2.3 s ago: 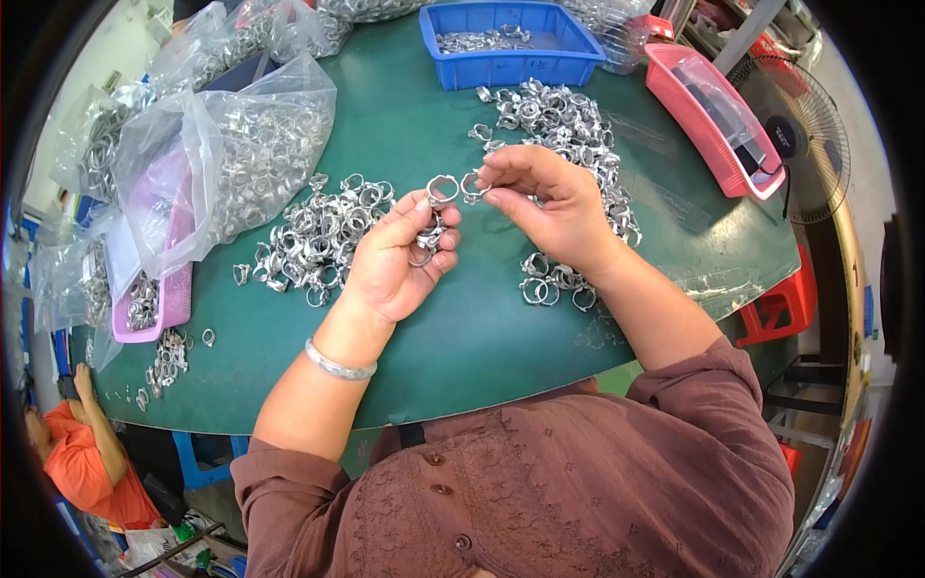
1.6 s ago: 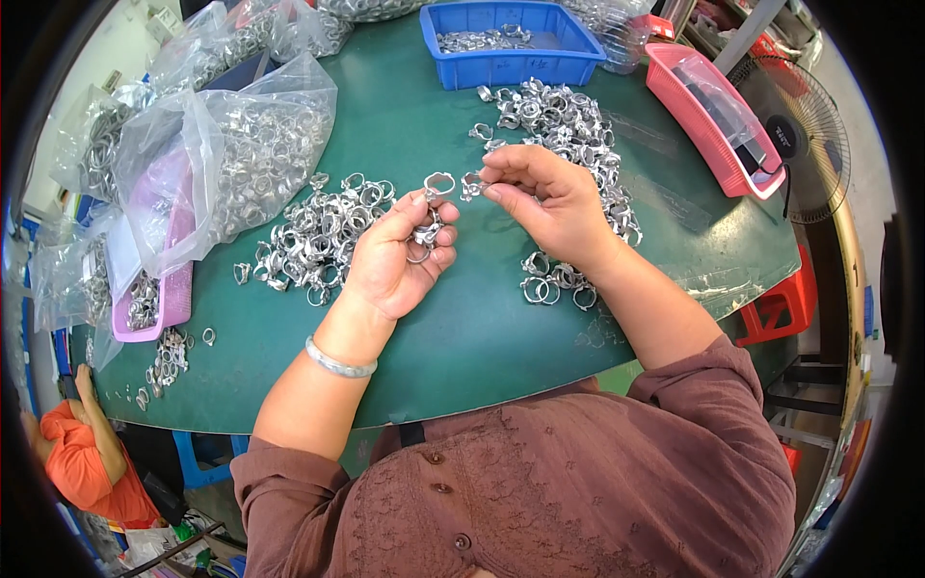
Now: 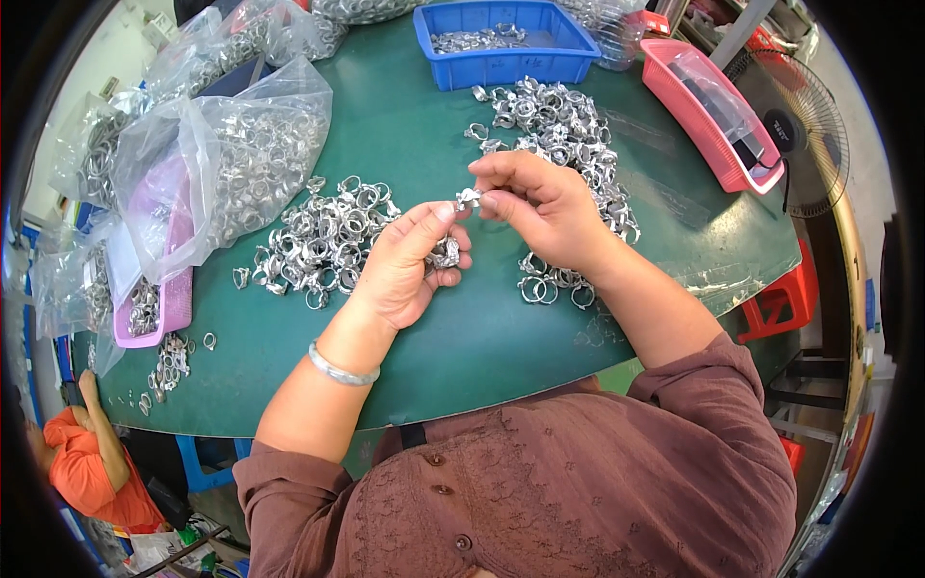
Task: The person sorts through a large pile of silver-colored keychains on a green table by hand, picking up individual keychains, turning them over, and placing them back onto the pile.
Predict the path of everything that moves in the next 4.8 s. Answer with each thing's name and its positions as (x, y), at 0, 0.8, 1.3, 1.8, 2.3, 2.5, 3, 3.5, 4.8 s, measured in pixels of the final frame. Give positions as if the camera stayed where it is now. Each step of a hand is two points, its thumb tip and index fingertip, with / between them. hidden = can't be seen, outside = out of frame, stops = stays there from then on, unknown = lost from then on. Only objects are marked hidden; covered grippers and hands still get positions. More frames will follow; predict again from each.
bunch of silver rings: (442, 253) (429, 228) (427, 226) hidden hidden hidden hidden hidden hidden
silver ring: (467, 199) (462, 210) (461, 213) (375, 189) hidden hidden hidden hidden hidden
silver ring: hidden hidden hidden hidden (491, 170) (491, 170) (461, 211) (446, 197) hidden
silver ring: hidden hidden hidden hidden hidden (499, 186) (475, 225) (479, 217) hidden
left hand: (443, 206)/(463, 210) (466, 226)/(461, 199) (467, 231)/(459, 200) (388, 184)/(383, 187) (377, 208)/(373, 185) (391, 205)/(386, 167) (449, 228)/(455, 193) (442, 212)/(441, 184) (502, 280)/(509, 235)
right hand: (492, 197)/(478, 170) (484, 216)/(461, 184) (516, 169)/(505, 153) (510, 175)/(499, 165) (501, 172)/(495, 166) (501, 167)/(492, 164) (476, 205)/(461, 192) (483, 193)/(470, 180) (493, 182)/(476, 173)

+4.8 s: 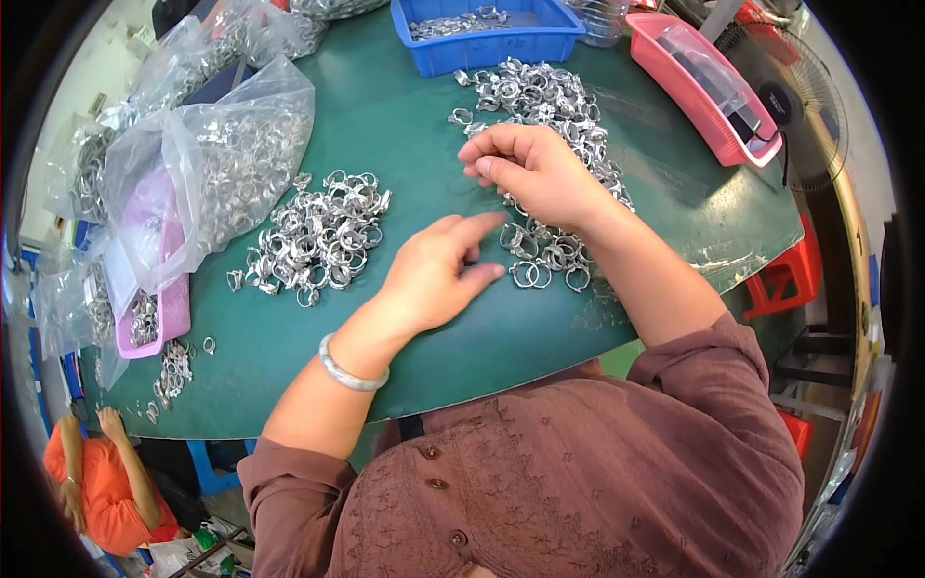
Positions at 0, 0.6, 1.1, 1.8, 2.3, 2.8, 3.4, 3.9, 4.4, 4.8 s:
silver ring: hidden hidden (463, 188) (486, 181) (481, 173) (449, 189) (432, 220) (419, 204) hidden hidden
left hand: (493, 266)/(498, 220) (506, 260)/(506, 227) (474, 192)/(465, 211) (471, 177)/(475, 201) (467, 179)/(477, 189) (419, 189)/(445, 192) (416, 195)/(445, 187) (399, 204)/(421, 157) (381, 211)/(385, 191) (391, 205)/(384, 170)
right hand: (477, 167)/(460, 159) (471, 170)/(459, 166) (493, 205)/(465, 183) (503, 194)/(481, 167) (506, 183)/(490, 148) (472, 197)/(452, 155) (463, 231)/(448, 220) (477, 193)/(467, 184) (489, 121)/(484, 106) (465, 127)/(463, 117)

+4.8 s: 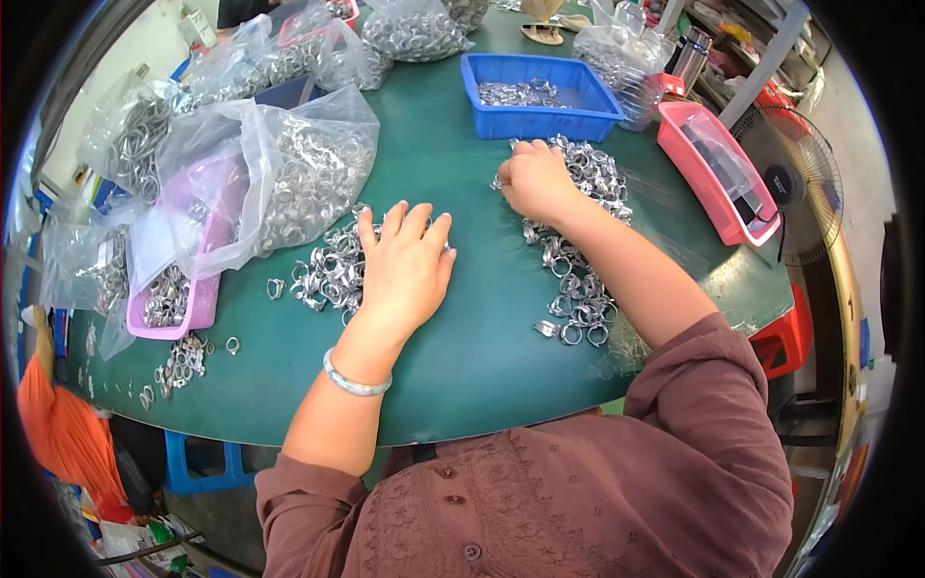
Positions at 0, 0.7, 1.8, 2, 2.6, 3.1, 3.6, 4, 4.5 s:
silver ring: hidden (499, 253) (499, 250) (497, 249) (497, 250) (496, 246) (481, 240) (473, 257) (467, 294)
left hand: (443, 250)/(442, 217) (494, 272)/(492, 238) (495, 271)/(490, 240) (493, 270)/(486, 238) (490, 268)/(470, 223) (499, 268)/(474, 224) (483, 255)/(480, 222) (463, 249)/(481, 232) (484, 244)/(491, 260)
right hand: (510, 190)/(509, 181) (512, 272)/(505, 210) (516, 257)/(509, 216) (516, 261)/(503, 236) (516, 258)/(500, 235) (519, 253)/(504, 234) (541, 214)/(533, 204) (526, 239)/(533, 231) (519, 256)/(516, 255)

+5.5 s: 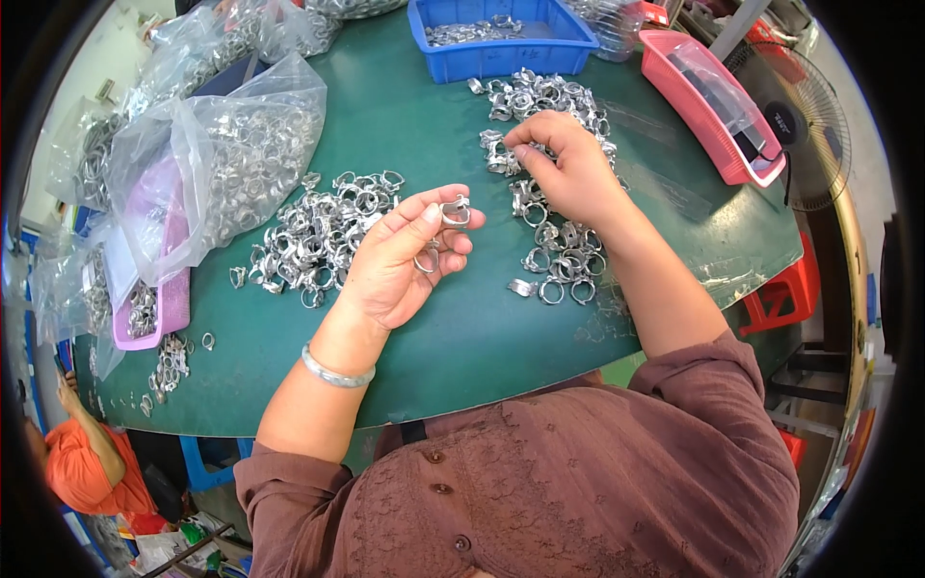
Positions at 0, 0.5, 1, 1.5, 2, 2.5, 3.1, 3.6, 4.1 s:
silver ring: (455, 212) (448, 212) (435, 233) hidden hidden hidden hidden hidden hidden
silver ring: hidden hidden (494, 181) (474, 191) (461, 209) (460, 206) (424, 225) hidden hidden
silver ring: hidden hidden hidden hidden hidden hidden hidden (504, 189) (478, 185)
left hand: (433, 204)/(463, 191) (424, 200)/(458, 192) (417, 199)/(445, 208) (442, 207)/(454, 207) (445, 205)/(454, 211) (461, 229)/(452, 190) (425, 216)/(436, 196) (443, 223)/(450, 210) (450, 218)/(457, 214)
right hand: (522, 150)/(514, 141) (517, 167)/(513, 153) (510, 177)/(503, 156) (483, 204)/(479, 179) (468, 228)/(454, 194) (516, 190)/(507, 163) (523, 187)/(520, 176) (520, 196)/(512, 193) (497, 198)/(491, 188)

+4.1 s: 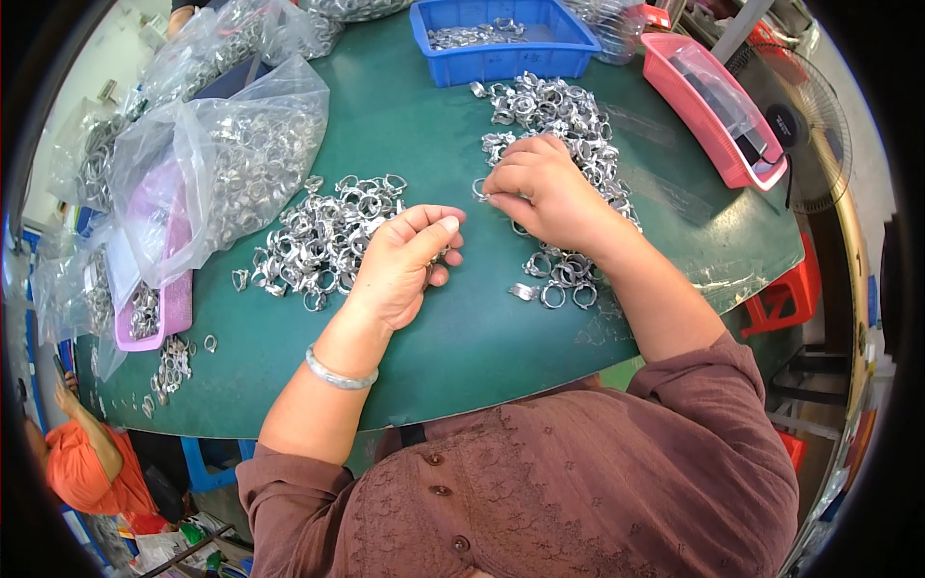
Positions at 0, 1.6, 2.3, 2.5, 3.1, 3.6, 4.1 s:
silver ring: (481, 189) (456, 225) (434, 229) (433, 230) hidden hidden hidden
silver ring: hidden hidden hidden hidden (509, 210) (474, 223) (463, 213)
left hand: (454, 222)/(461, 218) (452, 235)/(458, 194) (431, 218)/(444, 197) (428, 215)/(441, 194) (464, 225)/(466, 220) (455, 218)/(465, 231) (440, 211)/(455, 221)
right hand: (500, 202)/(494, 192) (479, 231)/(467, 208) (524, 235)/(512, 214) (531, 223)/(518, 202) (520, 218)/(482, 196) (487, 203)/(469, 182) (480, 217)/(469, 216)

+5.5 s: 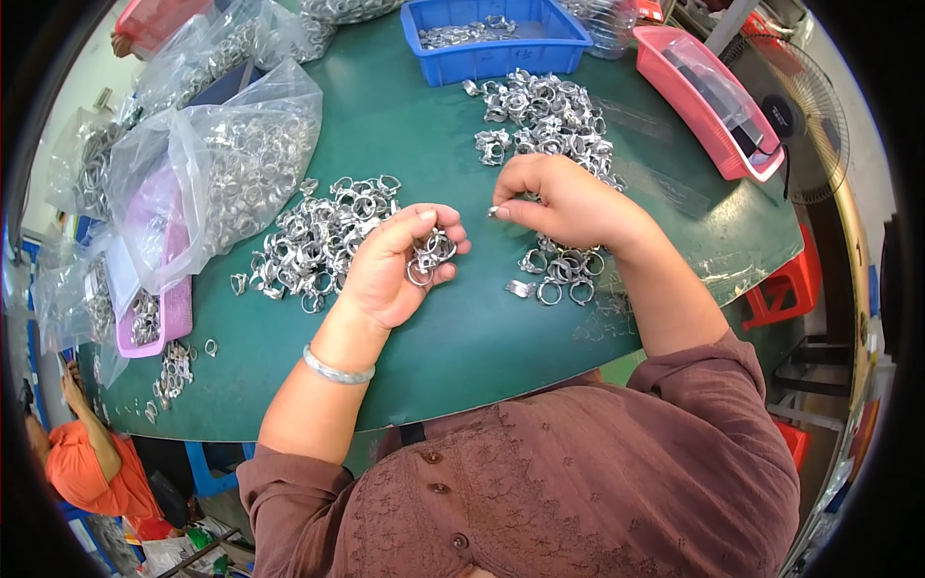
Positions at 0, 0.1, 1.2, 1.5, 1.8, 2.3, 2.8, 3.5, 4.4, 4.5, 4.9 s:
silver ring: (494, 211) (486, 216) (456, 208) (433, 200) hidden hidden hidden hidden hidden hidden hidden
silver ring: (520, 289) (520, 289) (520, 289) (520, 289) (510, 283) (474, 220) (461, 222) (445, 242) (435, 255) (436, 257) hidden
left hand: (427, 212)/(446, 214) (438, 216)/(455, 222) (445, 221)/(444, 188) (435, 213)/(432, 178) (379, 204)/(376, 177) (397, 212)/(396, 178) (458, 238)/(447, 213) (445, 234)/(457, 213) (476, 252)/(469, 208) (475, 254)/(470, 211) (472, 244)/(467, 204)
right hand: (503, 217)/(503, 210) (492, 217)/(491, 217) (490, 191)/(470, 191) (524, 265)/(505, 236) (529, 285)/(522, 273) (489, 215)/(484, 222) (481, 231)/(466, 217) (556, 225)/(542, 216) (491, 210)/(480, 215) (492, 213)/(477, 215) (486, 212)/(468, 217)

